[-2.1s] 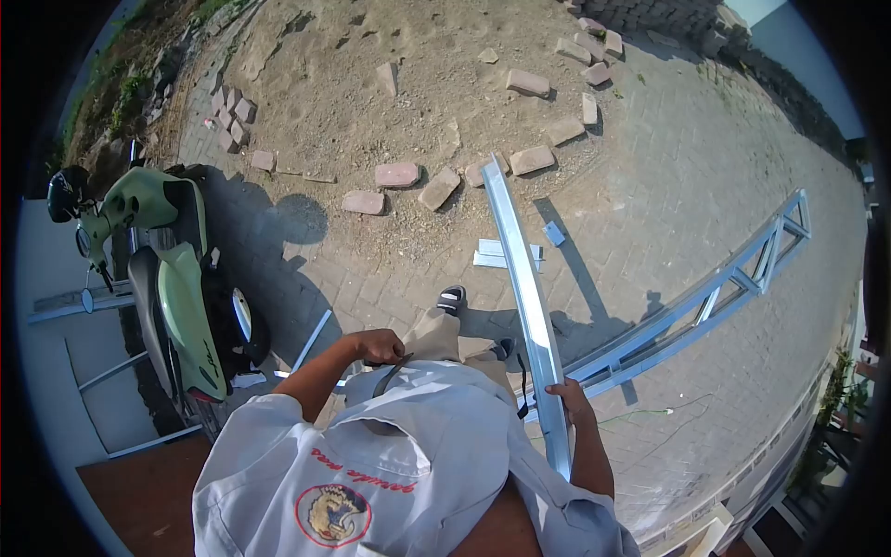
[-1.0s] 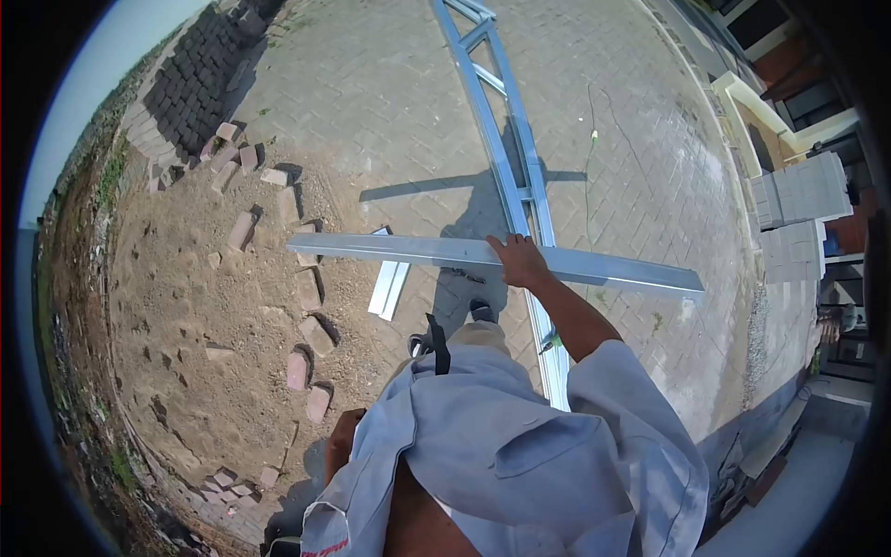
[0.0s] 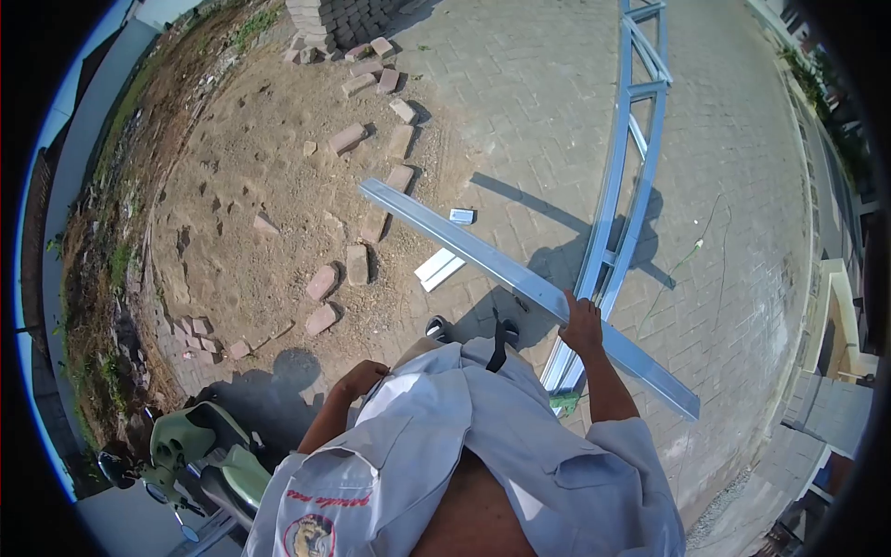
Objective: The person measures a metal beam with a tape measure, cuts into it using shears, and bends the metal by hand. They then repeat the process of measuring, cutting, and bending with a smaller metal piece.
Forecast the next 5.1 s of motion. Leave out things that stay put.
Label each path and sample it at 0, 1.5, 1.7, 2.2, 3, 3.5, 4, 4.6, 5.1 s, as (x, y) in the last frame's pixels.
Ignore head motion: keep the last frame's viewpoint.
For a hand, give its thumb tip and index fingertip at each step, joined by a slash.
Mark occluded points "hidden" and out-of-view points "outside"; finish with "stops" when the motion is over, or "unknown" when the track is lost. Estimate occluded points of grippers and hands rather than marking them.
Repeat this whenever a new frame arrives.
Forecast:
long metal channel beam: (536, 290) (400, 287) (397, 287) (410, 297) (487, 304) (494, 294) (497, 293) (500, 269) (511, 259)
tape measure: hidden hidden hidden hidden hidden hidden (415, 312) (473, 256) (480, 263)
left hand: (387, 379)/(388, 383) (420, 431)/(423, 426) (424, 433)/(424, 428) (379, 425)/(395, 435) (386, 391)/(384, 395) (390, 407)/(390, 407) (422, 322)/(419, 320) (475, 264)/(476, 261) (490, 264)/(490, 261)
right hand: (565, 329)/(569, 290) (450, 339)/(433, 306) (449, 342)/(431, 308) (471, 343)/(459, 305) (537, 383)/(546, 349) (544, 364)/(551, 333) (519, 311)/(520, 284) (517, 277)/(512, 264) (521, 257)/(522, 244)

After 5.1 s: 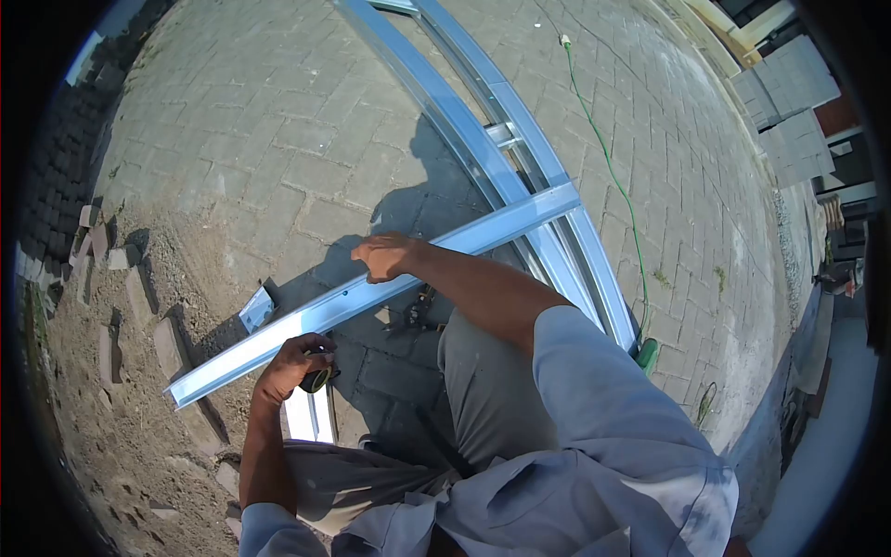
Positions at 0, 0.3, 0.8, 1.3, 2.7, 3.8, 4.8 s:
long metal channel beam: (376, 285) (324, 304) (324, 304) (324, 304) (324, 304) (324, 304) (312, 305)
tape measure: (316, 376) (304, 346) (272, 301) (282, 309) (366, 267) (389, 308) (385, 280)
left hand: (330, 360)/(330, 349) (302, 322)/(310, 320) (261, 289)/(271, 283) (262, 298)/(273, 295) (205, 343)/(212, 342) (220, 380)/(216, 377) (250, 336)/(246, 331)
right hand: (374, 277)/(357, 255) (332, 290)/(324, 263) (254, 327)/(258, 289) (269, 327)/(262, 291) (393, 267)/(365, 238) (405, 308)/(394, 286) (399, 282)/(385, 258)

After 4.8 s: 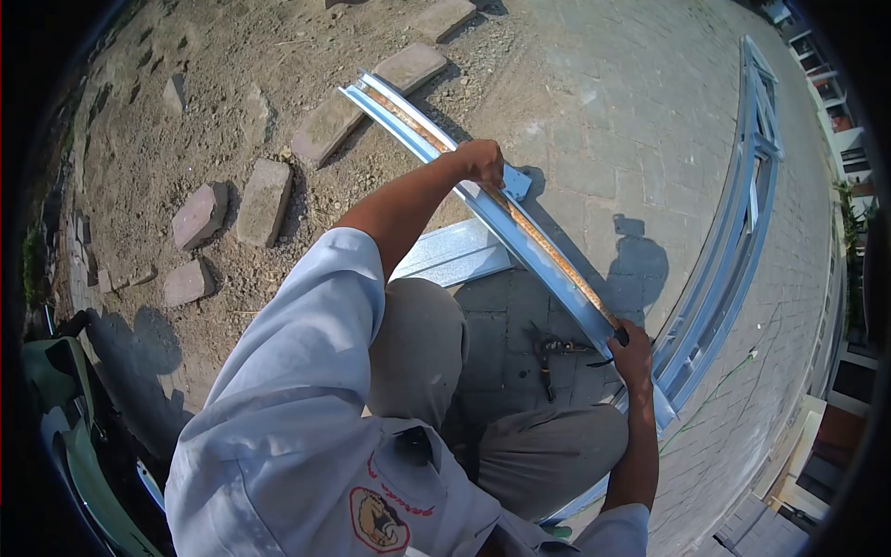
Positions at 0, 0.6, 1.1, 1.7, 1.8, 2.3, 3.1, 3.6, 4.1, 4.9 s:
long metal channel beam: (526, 240) (521, 238) (521, 237) (543, 254) (552, 260) (571, 290) (577, 302) (595, 348) (657, 320) (659, 287)
tape measure: (621, 336) (620, 334) (619, 335) (606, 359) (604, 361) (598, 404) hidden hidden hidden hidden
left hand: (498, 188)/(495, 179) (505, 200)/(495, 189) (503, 199)/(499, 187) (497, 196)/(495, 188) (499, 195)/(497, 188) (495, 201)/(491, 193) (492, 203)/(481, 194) (479, 240)/(454, 225) (562, 253)/(537, 250) (590, 233)/(557, 205)
right hand: (611, 341)/(623, 320) (611, 341)/(622, 319) (611, 342)/(622, 320) (593, 372)/(598, 352) (593, 376)/(597, 351) (580, 413)/(603, 376) (559, 389)/(584, 372) (624, 388)/(615, 369) (604, 363)/(637, 347) (566, 374)/(580, 355)

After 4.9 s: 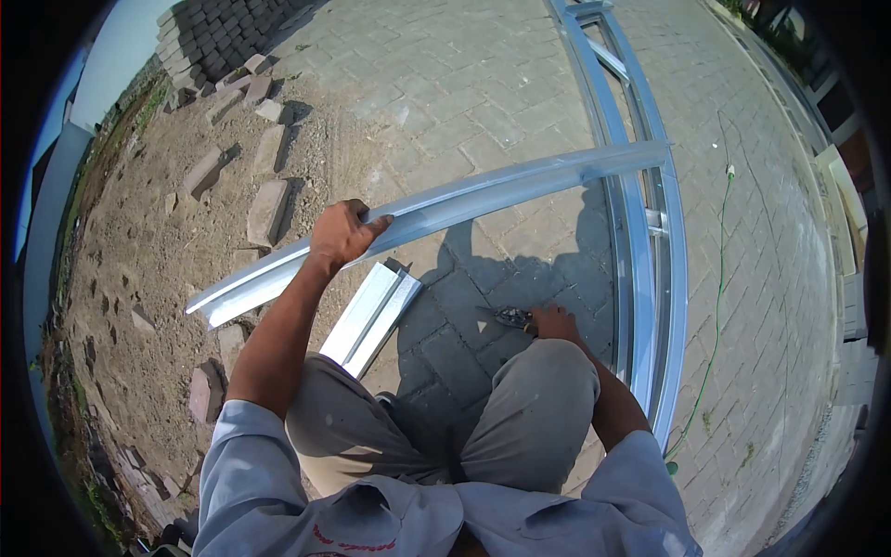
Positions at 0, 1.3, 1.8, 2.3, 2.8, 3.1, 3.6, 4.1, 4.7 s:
long metal channel beam: (439, 209) (425, 208) (426, 208) (425, 222) (430, 220) (442, 215) (429, 223) stops
metal shears: (518, 319) (421, 285) (420, 278) (415, 300) (421, 294) (422, 292) (423, 297) (423, 297) (418, 302)
left hand: (388, 222)/(362, 223) (391, 218)/(367, 219) (390, 222)/(366, 221) (352, 276)/(359, 252) (351, 268)/(362, 254) (353, 269)/(364, 253) (352, 273)/(366, 257) (352, 275)/(368, 261) (340, 273)/(353, 260)
right hand: (531, 335)/(532, 310) (408, 319)/(423, 284) (410, 311)/(419, 287) (414, 333)/(417, 309) (413, 328)/(418, 307) (418, 327)/(423, 305) (421, 330)/(424, 311) (420, 330)/(422, 314) (423, 342)/(422, 329)

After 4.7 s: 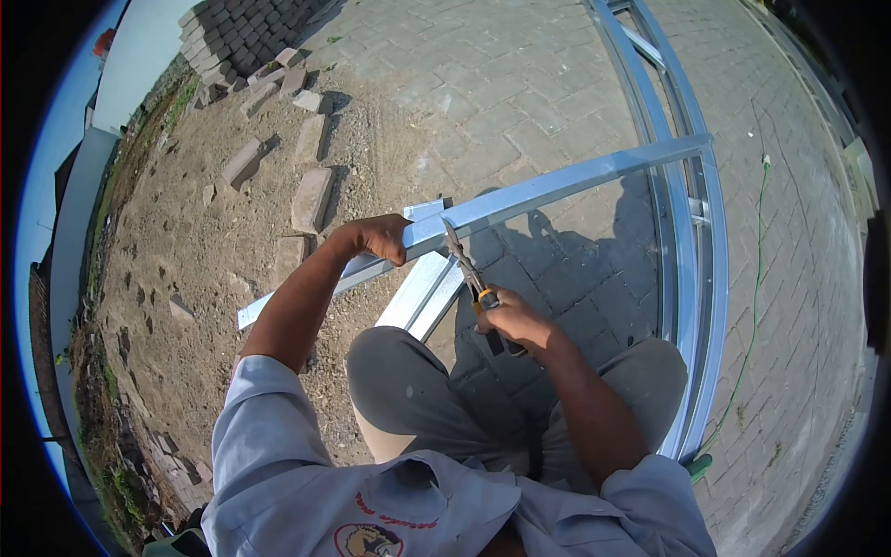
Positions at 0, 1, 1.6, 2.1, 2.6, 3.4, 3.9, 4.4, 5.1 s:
long metal channel beam: (480, 213) (488, 210) (483, 218) (482, 222) (479, 232) (470, 220) (510, 267) (644, 303) (653, 326)
metal shears: (477, 285) (471, 291) (474, 299) (475, 297) (475, 305) (504, 321) stops
left hand: (395, 258)/(408, 245) (405, 269)/(419, 242) (398, 272)/(414, 256) (398, 279)/(411, 261) (397, 286)/(410, 269) (357, 275)/(371, 264) (376, 302)/(402, 282) (425, 296)/(463, 235) (470, 258)/(496, 227)
right hand: (483, 325)/(480, 312) (477, 324)/(481, 317) (481, 329)/(485, 326) (479, 317)/(482, 319) (476, 334)/(480, 331) (622, 271)/(629, 193) (688, 278)/(704, 225) (784, 376)/(788, 328) (768, 421)/(777, 386)

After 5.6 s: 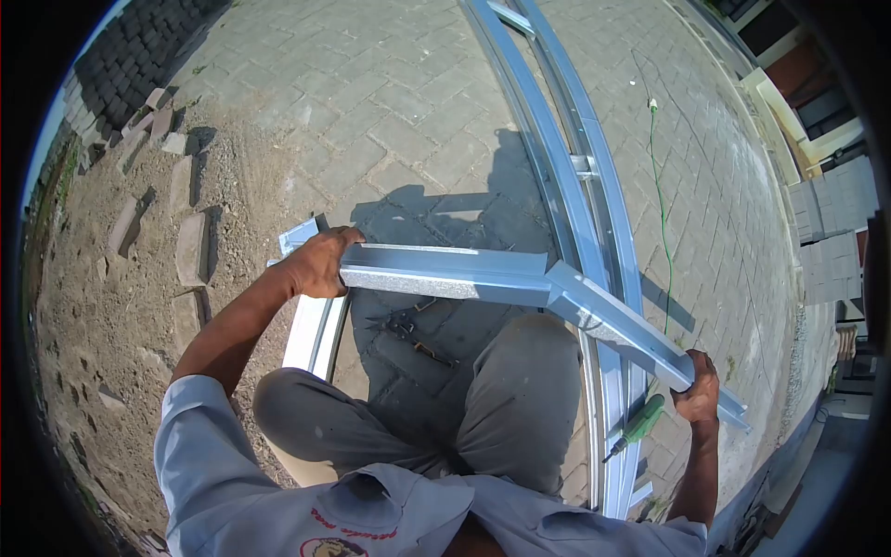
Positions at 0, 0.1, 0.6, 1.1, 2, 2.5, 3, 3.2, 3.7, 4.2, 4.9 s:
long metal channel beam: (554, 283) (582, 180) outside hidden hidden outside outside outside (326, 197) (301, 302) (309, 296)
short metal channel piece: hidden hidden hidden hidden hidden hidden hidden (149, 110) (60, 292) (240, 210) (342, 181)
left hand: (345, 285)/(360, 243) (344, 240)/(355, 194) (162, 151)/(166, 102) (88, 154)/(79, 106) (123, 107)/(110, 72) (184, 56)/(169, 34) (181, 82)/(168, 67) (157, 136)/(146, 112) (91, 286)/(65, 282) (236, 281)/(189, 250) (333, 263)/(302, 217)
right hand: (680, 380)/(689, 353) (700, 331)/(714, 305) (713, 133)/(709, 92) (704, 42)/outside outside outside outside outside (357, 174)/(320, 166) (295, 321)/(269, 313) (320, 187)/(337, 170)

